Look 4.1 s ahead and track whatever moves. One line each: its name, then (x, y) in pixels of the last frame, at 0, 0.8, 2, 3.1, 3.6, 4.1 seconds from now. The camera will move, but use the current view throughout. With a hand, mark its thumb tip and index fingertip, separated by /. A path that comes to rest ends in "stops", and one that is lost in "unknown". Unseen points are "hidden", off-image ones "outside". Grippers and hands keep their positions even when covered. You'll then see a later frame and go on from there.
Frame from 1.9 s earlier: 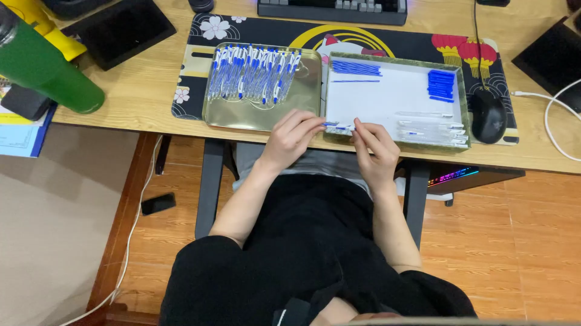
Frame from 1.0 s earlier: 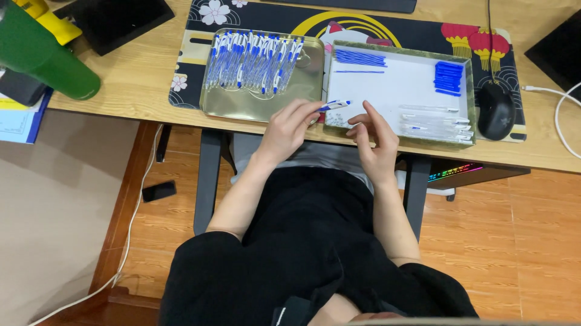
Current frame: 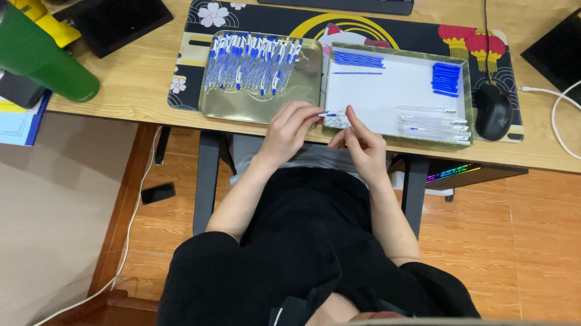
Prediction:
blue and white retractable pen: (322, 114) (279, 67) (301, 71) stops
left hand: (317, 115)/(323, 111) (274, 78)/(272, 69) (289, 61)/(286, 55) (272, 56)/(273, 53) (276, 50)/(272, 55) (272, 50)/(261, 65)
right hand: (347, 131)/(345, 108) (385, 119)/(394, 97) (379, 117)/(385, 101) (374, 125)/(366, 124) stops

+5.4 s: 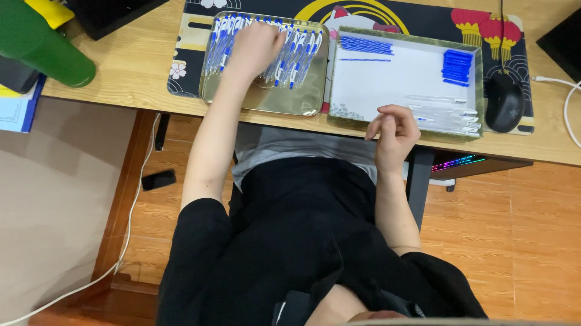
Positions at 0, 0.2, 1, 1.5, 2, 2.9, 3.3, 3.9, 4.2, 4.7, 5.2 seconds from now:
clear pen barrel with white clip: (436, 99) (436, 99) (436, 99) (436, 99) (435, 100) (408, 67) (352, 67) (317, 58) (319, 61) (332, 73) (333, 82)
left hand: (284, 31)/(272, 52) (316, 60)/(310, 61) (314, 49)/(306, 50) (319, 52)/(310, 38) (328, 68)/(326, 57) (362, 61)/(365, 53) (338, 53)/(344, 49) (328, 54)/(328, 55) (334, 60)/(332, 59) (344, 77)/(341, 67) (346, 87)/(342, 77)
right hand: (388, 112)/(379, 112) (382, 111)/(373, 111) (385, 110)/(377, 110) (402, 101)/(393, 95) (427, 100)/(428, 103) (420, 66)/(425, 61) (377, 90)/(375, 80) (348, 105)/(346, 107) (349, 96)/(349, 100) (354, 95)/(352, 97) (363, 87)/(361, 79)

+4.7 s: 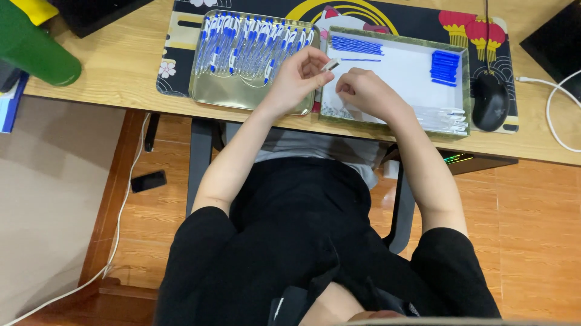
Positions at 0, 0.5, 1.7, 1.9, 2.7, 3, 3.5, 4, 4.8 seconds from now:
clear pen barrel with white clip: (320, 71) (322, 79) (333, 86) (336, 89) (330, 87) (328, 80) (316, 69) (316, 70) (317, 59)
thin blue ink refill: (358, 60) (358, 60) (358, 60) (358, 60) (358, 60) (358, 60) (341, 57) (344, 60) (353, 68)
small metal spring: hidden (341, 79) (359, 84) (360, 86) hidden hidden hidden hidden hidden
left hand: (332, 74)/(330, 65) (334, 85)/(331, 75) (340, 92)/(339, 85) (342, 94)/(342, 87) (341, 92)/(340, 81) (339, 85)/(333, 83) (327, 74)/(323, 72) (328, 76)/(324, 73) (333, 63)/(336, 59)
right hand: (343, 93)/(341, 96) (351, 85)/(349, 77) (364, 83)/(366, 78) (359, 87)/(362, 81) (358, 80)/(356, 76) (359, 60)/(360, 51) (348, 61)/(351, 67) (355, 49)/(358, 48) (359, 77)/(356, 73)

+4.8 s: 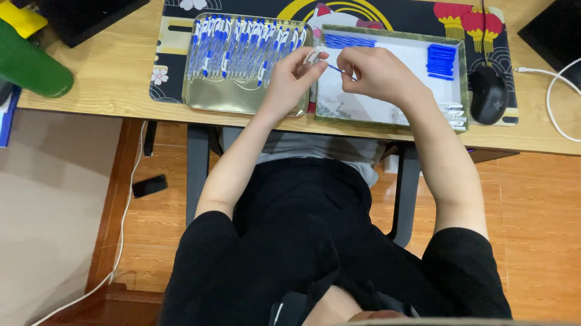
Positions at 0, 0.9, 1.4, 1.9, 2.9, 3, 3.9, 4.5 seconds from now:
clear pen barrel with white clip: (307, 62) (310, 58) (315, 62) (312, 62) (314, 62) (314, 64) (314, 69) (316, 69)
thin blue ink refill: (341, 72) (399, 36) (401, 46) (372, 52) hidden hidden hidden hidden
left hand: (324, 64)/(327, 60) (317, 64)/(319, 50) (321, 65)/(324, 57) (318, 65)/(321, 58) (323, 65)/(325, 54) (322, 66)/(324, 54) (324, 71)/(325, 61) (326, 69)/(327, 60)
right hand: (352, 77)/(348, 73) (402, 36)/(400, 35) (391, 48)/(386, 46) (381, 53)/(378, 51) (405, 67)/(405, 60) (421, 74)/(420, 69) (431, 70)/(437, 69) (400, 57)/(396, 55)

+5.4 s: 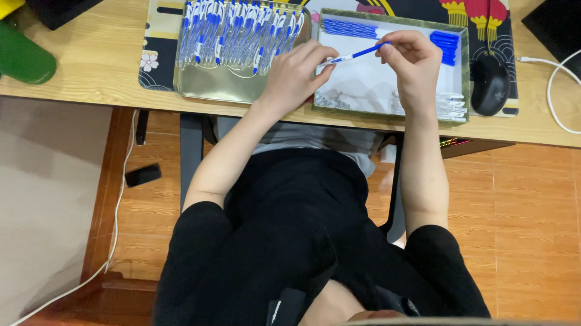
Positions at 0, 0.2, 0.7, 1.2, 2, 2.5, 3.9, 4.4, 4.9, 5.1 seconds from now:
clear pen barrel with white clip: (325, 63) (325, 65) (327, 65) (334, 67) (341, 75) (338, 83) (344, 76) stops
blue pen plunger: (369, 50) (368, 51) (366, 52) (353, 64) (356, 74) (350, 86) (352, 78) (351, 78) (359, 75) (360, 74)
left hand: (333, 63)/(334, 57) (332, 64)/(332, 58) (331, 64)/(334, 58) (335, 66)/(339, 61) (339, 74)/(346, 68) (340, 84)/(346, 76) (335, 75)/(341, 71) stops
right hand: (381, 46)/(384, 40) (380, 44)/(384, 39) (374, 51)/(378, 45) (359, 64)/(362, 63) (364, 75)/(349, 70) (358, 90)/(349, 85) (360, 76)/(340, 70) (359, 76)/(341, 72) (377, 64)/(343, 66) (374, 66)/(341, 65)

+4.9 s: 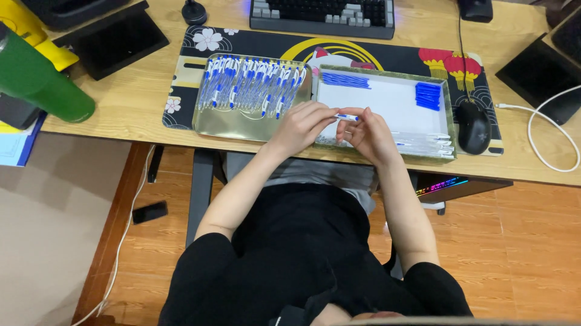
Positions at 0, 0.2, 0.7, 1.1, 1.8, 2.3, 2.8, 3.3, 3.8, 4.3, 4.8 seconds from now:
clear pen barrel with white clip: (337, 116) (336, 115) (330, 115) (318, 99) (295, 87) (296, 96) (296, 96) (296, 96) (296, 96) (296, 96) hidden
blue pen plunger: (352, 118) (353, 117) (349, 119) (339, 97) (302, 72) hidden hidden hidden hidden hidden hidden
clear pen barrel with white clip: hidden hidden hidden hidden hidden hidden hidden hidden (415, 134) (415, 133) (400, 98)
left hand: (333, 117)/(340, 113) (333, 117)/(338, 112) (336, 118)/(341, 105) (318, 103)/(322, 97) (281, 84)/(282, 86) (289, 88)/(290, 88) (310, 104)/(312, 88) (303, 103)/(307, 88) (302, 101)/(302, 87) (303, 101)/(305, 89) (323, 101)/(327, 91)
right hand: (367, 110)/(339, 111) (365, 111)/(338, 110) (360, 116)/(341, 112) (381, 106)/(358, 93) (387, 113)/(376, 115) (390, 111)/(381, 113) (394, 112)/(382, 111) (380, 124)/(372, 120) (402, 126)/(402, 129) (404, 136)/(404, 138) (400, 103)/(393, 94)

